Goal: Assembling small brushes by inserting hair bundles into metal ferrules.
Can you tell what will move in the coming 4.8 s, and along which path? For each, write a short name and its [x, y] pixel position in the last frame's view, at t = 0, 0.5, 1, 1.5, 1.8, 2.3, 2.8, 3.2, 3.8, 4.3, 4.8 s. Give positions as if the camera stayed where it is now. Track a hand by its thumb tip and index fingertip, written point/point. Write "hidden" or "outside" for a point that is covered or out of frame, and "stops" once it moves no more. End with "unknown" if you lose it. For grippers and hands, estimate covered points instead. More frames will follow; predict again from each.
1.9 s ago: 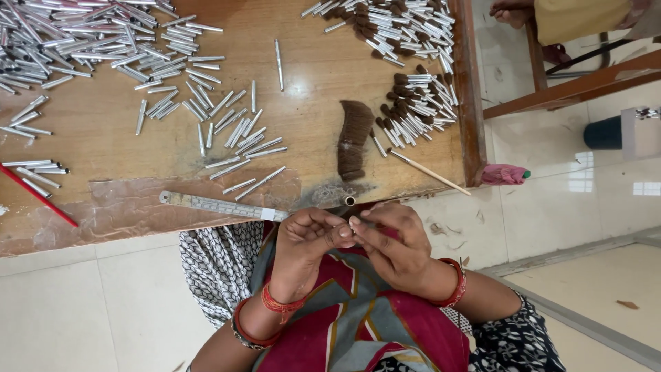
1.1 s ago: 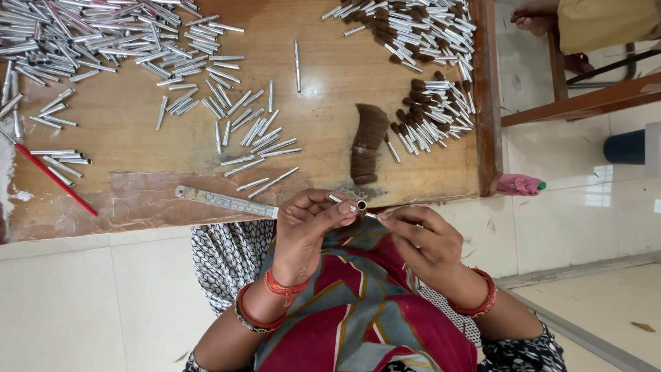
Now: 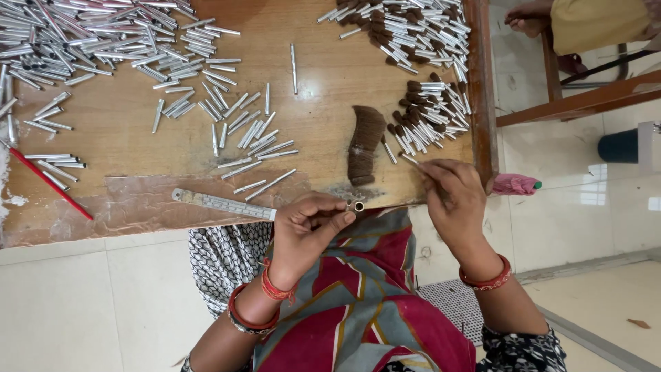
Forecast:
wooden stick: [415, 163] [432, 174] stops
silver ferrule with brown bristles: [349, 207] [357, 220] [361, 225] [361, 225] [346, 225] [334, 228] [328, 232] [335, 234] [331, 230] [302, 220] [300, 220]
left hand: [346, 216]/[343, 205] [358, 230]/[353, 220] [360, 233]/[360, 225] [358, 233]/[357, 227] [343, 238]/[331, 220] [337, 253]/[319, 239] [323, 244]/[324, 231] [335, 243]/[330, 235] [334, 242]/[327, 236] [295, 223]/[293, 213] [275, 214]/[264, 197]
right hand: [431, 182]/[424, 167] [365, 221]/[364, 213] [364, 222]/[371, 219] [368, 221]/[371, 218] [350, 234]/[357, 221] [351, 238]/[345, 220] [340, 230]/[336, 216] [340, 228]/[338, 227] [339, 228]/[334, 219] [318, 229]/[309, 218] [316, 231]/[305, 220]

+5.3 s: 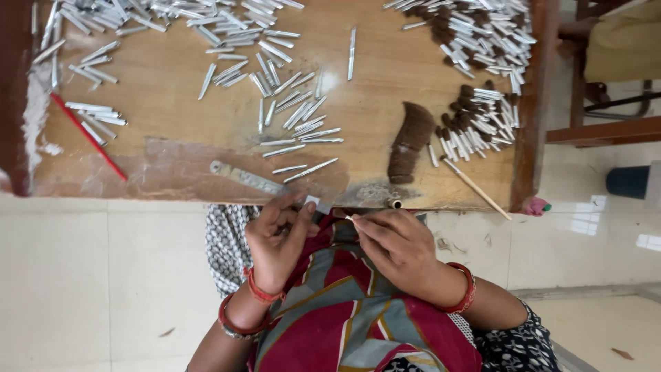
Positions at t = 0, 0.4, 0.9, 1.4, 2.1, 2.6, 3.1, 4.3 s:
small tuft of brown hair: hidden hidden hidden hidden hidden [409, 209] [403, 206] [400, 236]
left hand: [310, 208]/[303, 192] [375, 162]/[380, 132] [407, 169]/[393, 132] [397, 182]/[421, 132] [406, 187]/[427, 112] [404, 185]/[427, 116] [394, 188]/[393, 142] [391, 239]/[392, 237]
right hand: [363, 228]/[358, 216] [432, 174]/[467, 117] [405, 198]/[420, 113] [432, 213]/[413, 194] [416, 208]/[414, 195] [418, 220]/[413, 210] [419, 221]/[411, 202] [410, 241]/[413, 232]

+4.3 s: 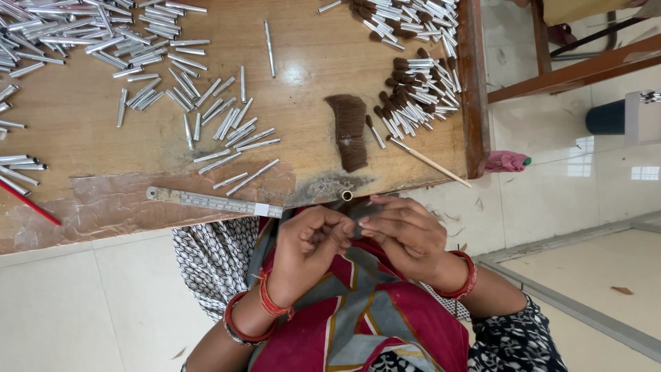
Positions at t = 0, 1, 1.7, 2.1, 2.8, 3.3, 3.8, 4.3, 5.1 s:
small tuft of brown hair: [356, 226] [345, 202] [336, 206] [339, 204] [339, 204] [339, 205] [339, 205] [356, 224] [351, 225]
left hand: [349, 231]/[351, 228] [345, 208]/[346, 186] [343, 209]/[334, 169] [353, 208]/[341, 188] [354, 205]/[341, 188] [343, 203]/[342, 188] [347, 213]/[336, 195] [350, 229]/[357, 227] [351, 232]/[351, 232]
right hand: [367, 230]/[366, 221] [365, 218]/[364, 188] [357, 201]/[354, 182] [360, 202]/[351, 182] [360, 204]/[350, 183] [354, 204]/[348, 179] [368, 199]/[365, 191] [370, 227]/[364, 219] [364, 242]/[353, 222]

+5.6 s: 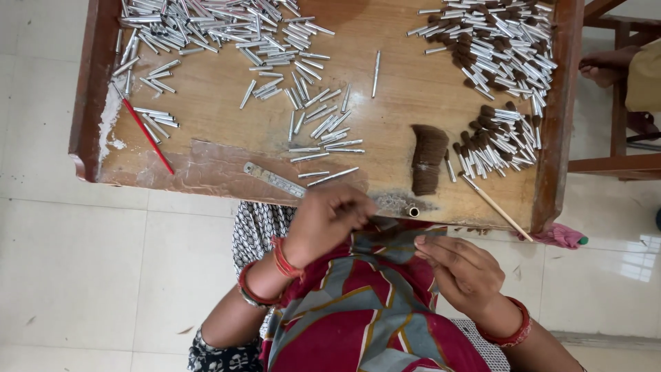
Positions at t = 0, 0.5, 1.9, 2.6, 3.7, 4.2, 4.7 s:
wooden stick: [498, 208] [498, 208] [498, 208] [498, 208] [498, 208] [498, 208] [440, 229]
short silver ferrule: [299, 122] hidden [401, 235] [401, 236] [404, 232] [399, 227] [390, 205]
left hand: [365, 210]/[368, 205] [302, 131]/[295, 124] [391, 229]/[389, 223] [390, 232]/[388, 224] [392, 233]/[390, 225] [400, 233]/[403, 224] [387, 208]/[388, 202]
right hand: [427, 251]/[422, 240] [432, 244]/[431, 235] [416, 242]/[416, 227] [412, 254]/[432, 211] [405, 257]/[418, 227] [426, 233]/[434, 221] [447, 242]/[447, 230]

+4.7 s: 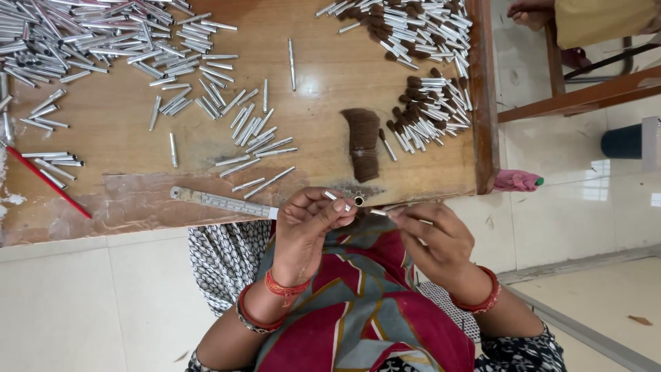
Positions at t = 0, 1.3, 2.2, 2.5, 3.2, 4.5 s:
wooden stick: [390, 215] [442, 178] stops
short silver ferrule: [337, 200] [362, 212] [360, 219] [348, 226] [285, 223] [393, 144]
left hand: [334, 204]/[335, 197] [359, 225]/[356, 214] [362, 230]/[357, 219] [339, 243]/[347, 237] [266, 227]/[264, 212] [367, 176]/[380, 139]
right hand: [402, 225]/[397, 214] [378, 216]/[378, 200] [366, 222]/[366, 210] [358, 235]/[355, 225] [318, 230]/[304, 219] [400, 200]/[379, 188]

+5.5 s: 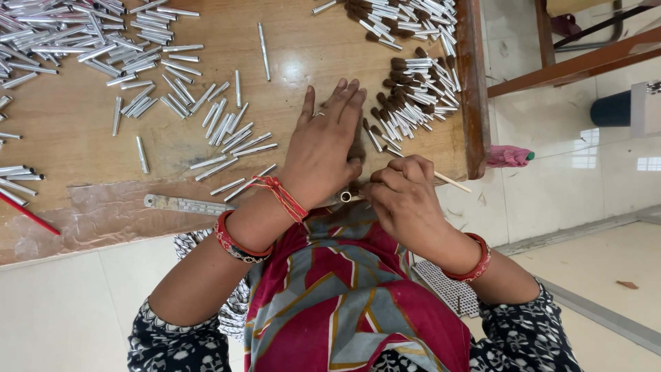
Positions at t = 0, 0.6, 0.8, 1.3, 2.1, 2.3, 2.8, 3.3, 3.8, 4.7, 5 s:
small tuft of brown hair: [357, 189] [353, 194] [340, 207] [350, 226] hidden hidden hidden [334, 206] [305, 203] [332, 206] [332, 204]
left hand: [352, 167]/[358, 94] [312, 180]/[296, 146] [324, 210]/[318, 198] [346, 227]/[345, 222] [343, 202]/[339, 183] [343, 203]/[348, 183] [342, 204]/[345, 185] [342, 211]/[334, 166] [318, 204]/[311, 176] [349, 209]/[336, 182] [345, 201]/[338, 187]
right hand: [374, 199]/[365, 192] [374, 203]/[361, 186] [367, 205]/[363, 195] [362, 230]/[357, 219] [367, 200]/[365, 192] [364, 197]/[361, 188] [361, 213]/[358, 180] [357, 215]/[354, 183] [350, 199]/[345, 183] [358, 202]/[346, 181] [356, 201]/[345, 181]

